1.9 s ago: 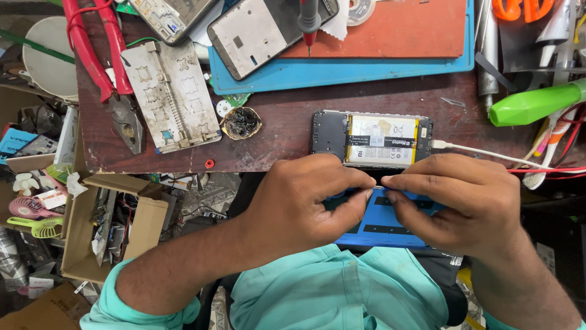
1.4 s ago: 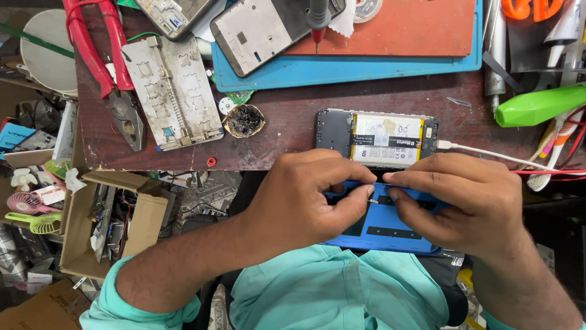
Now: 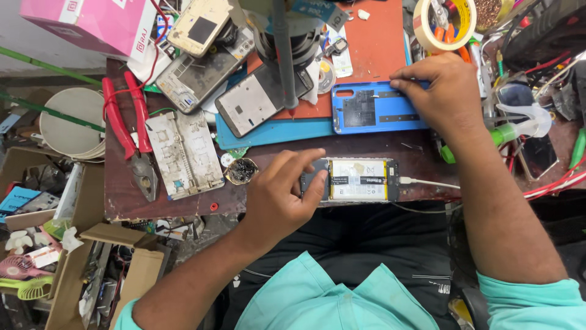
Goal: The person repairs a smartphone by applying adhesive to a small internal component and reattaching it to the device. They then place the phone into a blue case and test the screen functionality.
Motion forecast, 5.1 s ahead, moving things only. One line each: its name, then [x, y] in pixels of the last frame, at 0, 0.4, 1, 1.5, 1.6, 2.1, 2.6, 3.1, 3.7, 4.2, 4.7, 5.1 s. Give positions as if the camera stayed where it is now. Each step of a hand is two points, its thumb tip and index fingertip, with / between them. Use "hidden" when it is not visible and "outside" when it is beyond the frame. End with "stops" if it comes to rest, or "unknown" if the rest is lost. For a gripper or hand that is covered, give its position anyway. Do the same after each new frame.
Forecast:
blue phone back cover: [383, 107] [378, 96] [378, 96] [378, 96] [378, 96] [378, 96] [378, 96] [386, 94] [378, 98] stops
tiny phone button piece: hidden hidden hidden hidden hidden [406, 170] [409, 168] [388, 115] [369, 70] stops
left hand: [321, 177]/[318, 153] [333, 185]/[332, 173] [334, 188]/[333, 177] [342, 172]/[339, 168] [356, 161]/[354, 154] [408, 169]/[408, 159] [405, 170]/[409, 162] [375, 118]/[368, 81] [369, 94]/[360, 74] [358, 74]/[360, 71] [359, 72]/[361, 66] [364, 68]/[364, 63]
right hand: [393, 83]/[398, 74] [381, 20]/[379, 18] outside [430, 97]/[419, 109] [439, 124]/[424, 133] [412, 165]/[422, 160] [415, 173]/[410, 161] [410, 106]/[411, 99] [377, 75]/[378, 68] [376, 73]/[378, 62] stops

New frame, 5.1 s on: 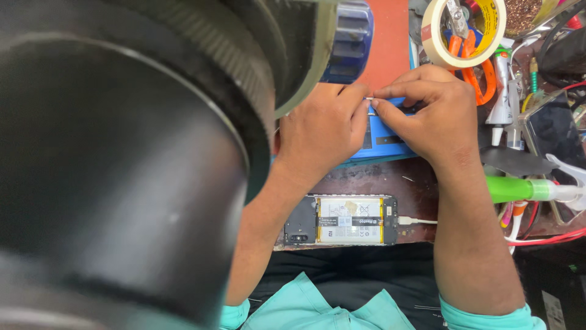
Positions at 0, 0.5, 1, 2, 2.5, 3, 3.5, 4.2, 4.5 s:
blue phone back cover: [377, 130] [379, 131] [377, 131] [375, 131] [377, 128] [380, 129] [372, 133] [379, 138] [393, 134]
left hand: [361, 102]/[361, 96] [366, 101]/[360, 99] [357, 104]/[359, 94] [353, 103]/[355, 100] [355, 103]/[361, 96] [356, 106]/[359, 98] [358, 109]/[360, 99] [348, 117]/[350, 103] [344, 119]/[346, 105]
right hand: [376, 102]/[381, 88] [384, 105]/[384, 87] [381, 102]/[380, 88] [380, 103]/[376, 96] [401, 78]/[402, 65] [416, 74]/[419, 67] [379, 122]/[380, 112] [375, 106]/[384, 104] [384, 104]/[389, 102]

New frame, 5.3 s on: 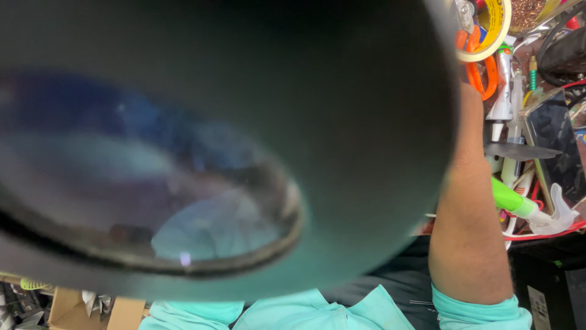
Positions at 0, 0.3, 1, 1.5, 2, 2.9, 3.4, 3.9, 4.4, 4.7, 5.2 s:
white and green glue tube: [503, 86] [503, 86] [503, 86] [503, 86] [503, 86] [503, 86] [503, 86] [505, 79] [538, 49] outside [394, 243]
white glue tube cap: [496, 132] [496, 132] [496, 132] [496, 132] [496, 132] [496, 132] [496, 132] [483, 117] [518, 106] [491, 111] [406, 176]
tiny phone button piece: hidden hidden hidden hidden [402, 253] [398, 302] [394, 316] [375, 257] [378, 244] [381, 235] hidden
left hand: [343, 113]/[347, 98] [340, 116]/[345, 100] [358, 84]/[365, 65] [404, 151]/[419, 138] [389, 279]/[402, 268] [384, 304]/[385, 292] [378, 323]/[380, 312] [363, 260]/[361, 252] [366, 251]/[365, 238] [371, 241]/[369, 228] [334, 248]/[340, 265]
right hand: [413, 54]/[413, 46] [411, 47]/[415, 38] [407, 87]/[410, 83] [444, 140]/[443, 131] [411, 249]/[399, 246] [437, 264]/[425, 245] [494, 206]/[498, 202] [515, 68]/[569, 60] [540, 62]/[567, 64] [582, 80]/[571, 66] [379, 246]/[373, 215]

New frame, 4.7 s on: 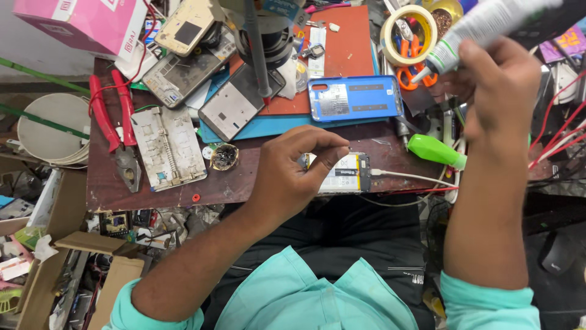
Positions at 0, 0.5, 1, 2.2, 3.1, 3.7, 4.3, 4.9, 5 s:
white and green glue tube: [490, 23] [364, 177] [368, 182] [356, 241] [367, 246] [460, 190] [480, 243] [475, 247] [476, 248]
white glue tube cap: [420, 76] [369, 116] [306, 166] hidden hidden hidden hidden hidden hidden
tiny phone button piece: [350, 148] hidden hidden [313, 133] hidden hidden [385, 220] stops
left hand: [343, 152]/[341, 145] [317, 158]/[321, 151] [296, 131]/[288, 127] [300, 132]/[301, 130] [314, 170]/[311, 163] [309, 147]/[311, 144] [375, 218]/[369, 205] [380, 217]/[368, 210] [381, 218]/[368, 211]
right hand: [467, 47]/[463, 43] [352, 175]/[346, 159] [349, 186]/[360, 158] [341, 247]/[338, 253] [351, 263]/[354, 257] [434, 200]/[454, 174] [470, 257]/[464, 219] [492, 271]/[457, 219] [500, 269]/[460, 217]

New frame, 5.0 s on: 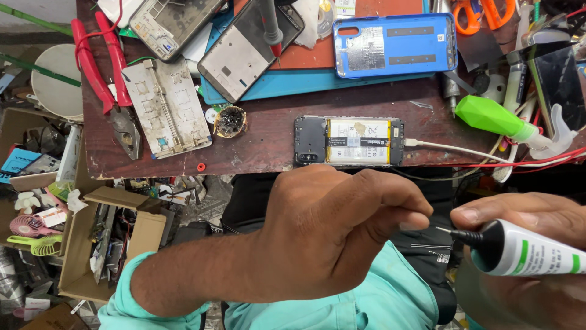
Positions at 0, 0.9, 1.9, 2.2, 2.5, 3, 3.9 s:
white and green glue tube: [538, 252] [537, 253] [539, 256] [543, 258] [539, 257] [494, 322] [477, 242]
tiny phone button piece: [430, 218] [437, 226] [441, 232] [442, 232] [443, 233] [420, 196] [365, 150]
left hand: [422, 220]/[404, 208] [422, 226]/[413, 215] [418, 232]/[415, 218] [421, 233]/[417, 219] [430, 235]/[419, 219] [412, 198]/[396, 187] [342, 164]/[343, 141]
right hand: [571, 286]/[519, 210] [553, 257]/[514, 209] [556, 249]/[527, 219] [573, 245]/[531, 222] [575, 257]/[524, 224] [494, 309]/[506, 292] [501, 246]/[503, 218]

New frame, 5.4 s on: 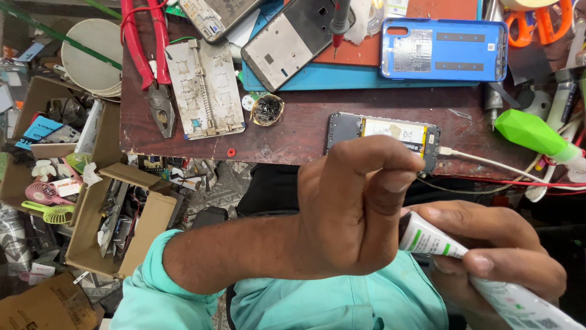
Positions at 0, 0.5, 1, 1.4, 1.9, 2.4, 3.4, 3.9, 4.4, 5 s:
white and green glue tube: [476, 273] [565, 236] [459, 261] [458, 262] [439, 190] [407, 179] [402, 161] [434, 128] [464, 56] outside
white glue tube cap: hidden [450, 175] [403, 200] [409, 198] [506, 175] [459, 185] [426, 165] [523, 130] [524, 72] outside
tiny phone button piece: [422, 171] [391, 110] [431, 130] [435, 145] [420, 129] [401, 99] hidden hidden [405, 108] [434, 134]
left hand: [403, 171]/[401, 154] [381, 111]/[380, 108] [420, 129]/[410, 122] [415, 135]/[413, 129] [407, 134]/[403, 127] [387, 103]/[383, 94] [397, 110]/[394, 100] [375, 80]/[370, 72] [399, 99]/[401, 108] [417, 132]/[423, 133]
right hand: [435, 250]/[471, 238] [504, 231]/[521, 205] [433, 268]/[465, 259] [427, 256]/[457, 259] [403, 199]/[415, 209] [423, 205]/[444, 198] [434, 162]/[432, 169] [460, 134]/[470, 108] unknown

